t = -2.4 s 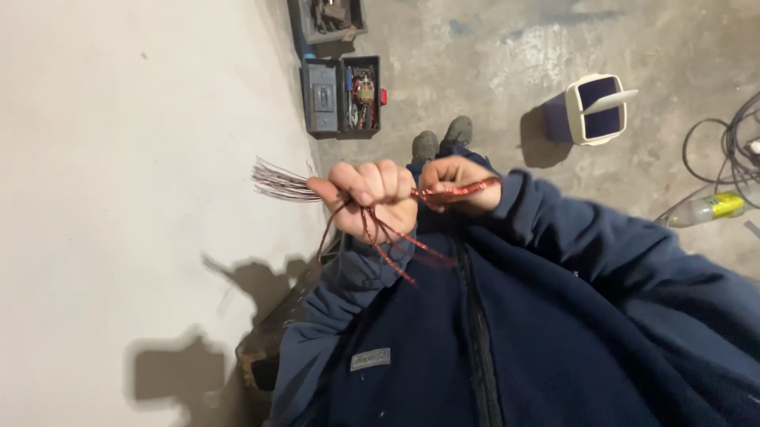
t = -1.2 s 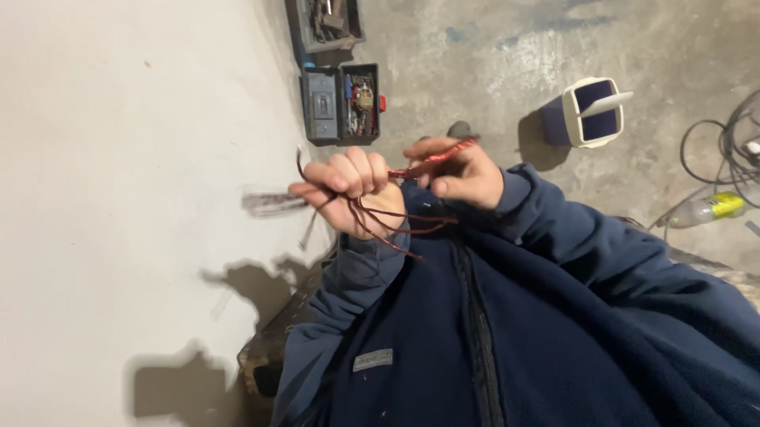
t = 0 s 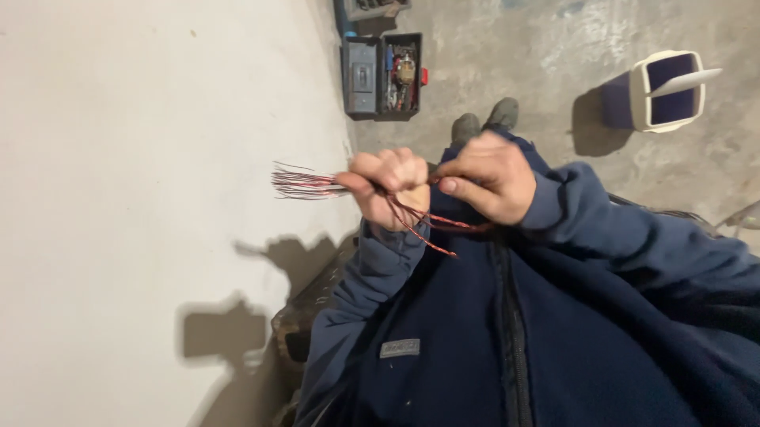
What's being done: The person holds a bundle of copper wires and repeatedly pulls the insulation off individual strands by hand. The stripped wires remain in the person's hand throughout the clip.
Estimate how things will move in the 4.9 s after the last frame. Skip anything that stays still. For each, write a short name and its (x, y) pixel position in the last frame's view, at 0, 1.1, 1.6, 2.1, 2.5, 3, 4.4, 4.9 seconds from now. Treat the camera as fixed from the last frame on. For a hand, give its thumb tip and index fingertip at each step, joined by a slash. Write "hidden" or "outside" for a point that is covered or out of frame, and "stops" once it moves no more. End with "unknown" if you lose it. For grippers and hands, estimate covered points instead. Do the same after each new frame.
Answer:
bundle of copper wires: (380, 195) (444, 187) (451, 192) (447, 189) (443, 182) stops
left hand: (341, 176)/(387, 184) (451, 173)/(451, 167) (454, 175)/(457, 170) (452, 175)/(455, 167) (445, 171)/(448, 164) (446, 168)/(449, 160) (446, 167)/(443, 159) (437, 165)/(438, 161)
right hand: (444, 189)/(440, 179) (456, 160)/(462, 152) (462, 168)/(466, 161) (462, 163)/(467, 152) (469, 155)/(481, 159) (468, 154)/(474, 151) (450, 153)/(447, 155) (453, 148)/(450, 155)

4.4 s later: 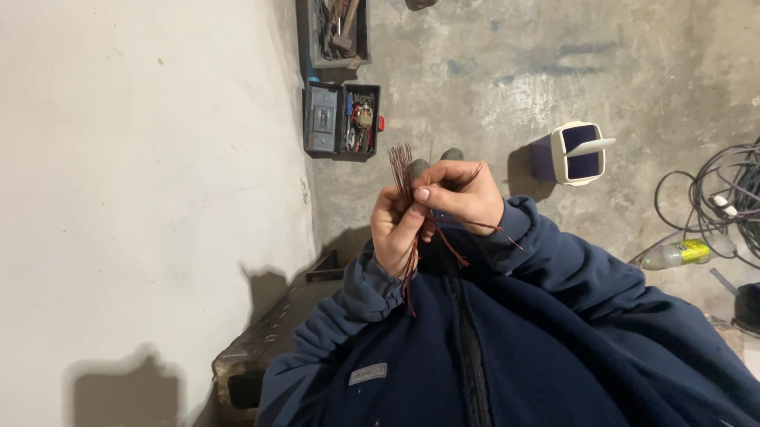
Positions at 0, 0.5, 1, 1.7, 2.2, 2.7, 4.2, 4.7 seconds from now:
left hand: (419, 204)/(417, 197) (411, 202)/(412, 199) (413, 202)/(413, 202) (408, 197)/(413, 194) (399, 200)/(400, 195) (412, 206)/(413, 203) (419, 213)/(418, 210) (419, 212)/(419, 212)
right hand: (425, 192)/(422, 193) (428, 188)/(425, 194) (424, 190)/(421, 194) (419, 191)/(412, 160) (436, 191)/(424, 147) (427, 189)/(433, 191) (428, 200)/(426, 178) (421, 199)/(423, 202)

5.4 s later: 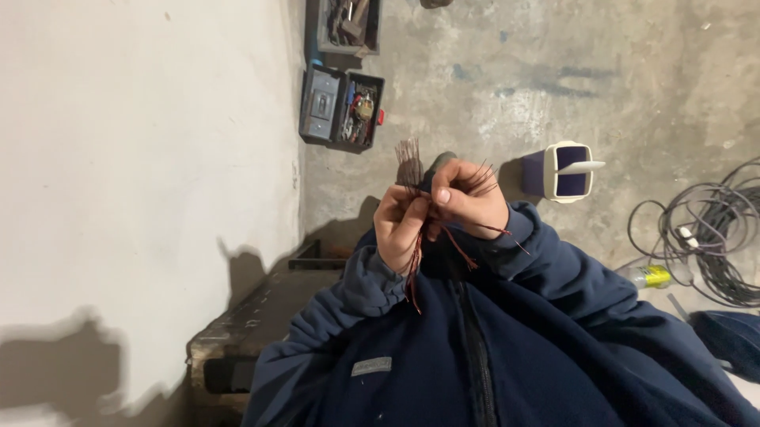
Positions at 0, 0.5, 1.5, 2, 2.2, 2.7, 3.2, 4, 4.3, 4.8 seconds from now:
bundle of copper wires: (422, 212) (426, 223) (437, 224) (439, 228) (435, 219) (419, 219) (415, 210) (406, 218) (416, 236) (420, 234)
left hand: (419, 202)/(422, 199) (434, 207)/(434, 201) (437, 220)/(439, 210) (452, 225)/(453, 217) (443, 208)/(445, 198) (426, 204)/(431, 192) (417, 193)/(421, 181) (421, 202)/(419, 190) (430, 215)/(433, 205) (437, 213)/(437, 207)
right hand: (442, 191)/(442, 196) (516, 177)/(524, 157) (456, 237)/(464, 198) (468, 230)/(466, 211) (473, 217)/(472, 202) (468, 227)/(474, 198) (455, 214)/(459, 200) (482, 224)/(477, 249) (472, 234)/(476, 215) (484, 236)/(482, 220)

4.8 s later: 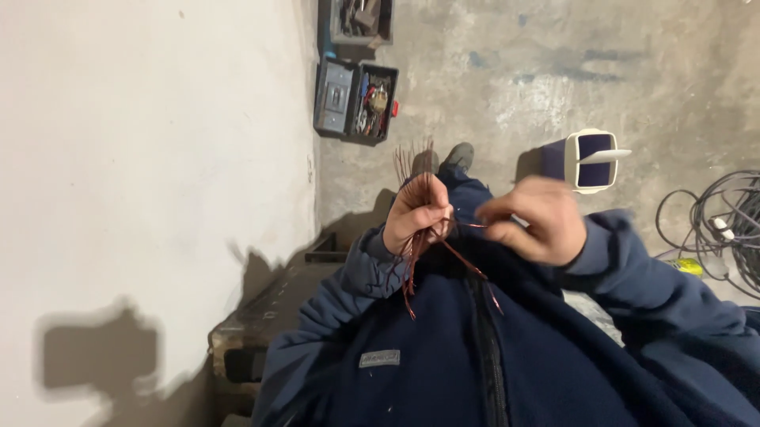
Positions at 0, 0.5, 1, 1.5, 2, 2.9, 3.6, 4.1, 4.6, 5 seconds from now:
bundle of copper wires: (423, 229) (410, 212) (437, 229) (456, 218) (454, 211) (446, 218) (438, 214) (427, 211) (438, 216) (441, 213)
left hand: (441, 208)/(441, 202) (418, 199)/(433, 204) (447, 213)/(456, 216) (459, 211)/(469, 199) (456, 203)/(458, 194) (451, 204)/(456, 193) (437, 203)/(440, 195) (424, 199)/(427, 189) (434, 202)/(437, 196) (438, 203)/(441, 197)
right hand: (486, 232)/(484, 216) (456, 249)/(459, 241) (480, 209)/(473, 178) (462, 193)/(474, 191) (465, 188)/(468, 185) (484, 198)/(481, 197) (464, 194)/(467, 191) (458, 186)/(464, 180) (489, 205)/(479, 194) (491, 191)/(453, 183)

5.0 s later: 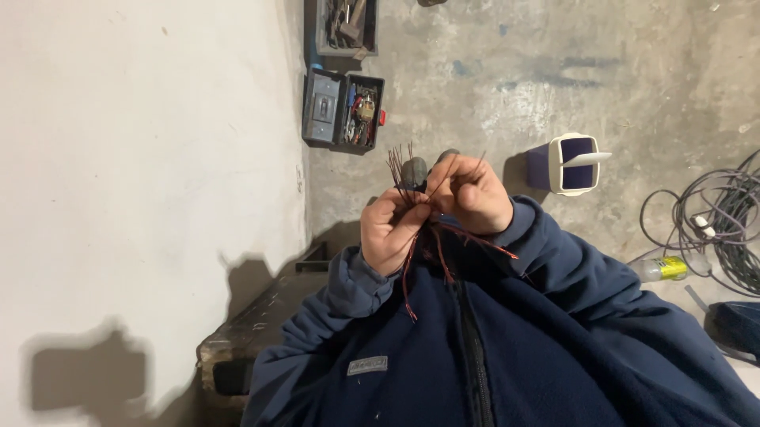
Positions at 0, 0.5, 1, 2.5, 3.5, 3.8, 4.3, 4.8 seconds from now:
bundle of copper wires: (425, 217) (418, 216) (412, 215) (394, 204) (416, 217) stops
left hand: (423, 207)/(426, 201) (414, 203)/(416, 195) (412, 202)/(414, 195) (388, 183)/(391, 180) (421, 207)/(422, 204) (421, 203)/(427, 199) stops
right hand: (472, 194)/(436, 187) (475, 194)/(427, 181) (453, 203)/(413, 169) (475, 173)/(420, 125) (420, 192)/(416, 183) (427, 184)/(427, 184) (444, 176)/(443, 183) (429, 190)/(429, 173)

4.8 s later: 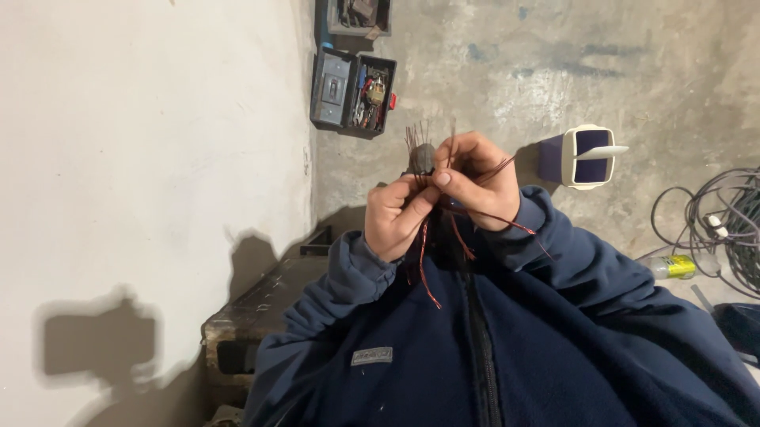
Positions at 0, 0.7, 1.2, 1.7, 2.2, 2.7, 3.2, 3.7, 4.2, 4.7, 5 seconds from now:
bundle of copper wires: (432, 202) (433, 201) (433, 200) (416, 207) (418, 217) (439, 219) (456, 224) (447, 209) (443, 215) (442, 219) (433, 212)
left hand: (432, 188)/(439, 183) (436, 192)/(439, 194) (428, 190)/(443, 189) (421, 183)/(431, 184) (433, 185)/(439, 186) (454, 212)/(477, 177) (468, 219)/(480, 155) (450, 194)/(452, 140) (453, 199)/(458, 152) (460, 202)/(462, 164) (448, 189)/(450, 161)
right hand: (443, 176)/(444, 158) (442, 175)/(443, 179) (450, 169)/(448, 166) (557, 134)/(569, 109) (466, 181)/(449, 176) (478, 197)/(473, 209) (482, 233)/(480, 221) (497, 211)/(484, 184) (500, 213)/(490, 201) (488, 225)/(483, 211) (513, 205)/(525, 184)

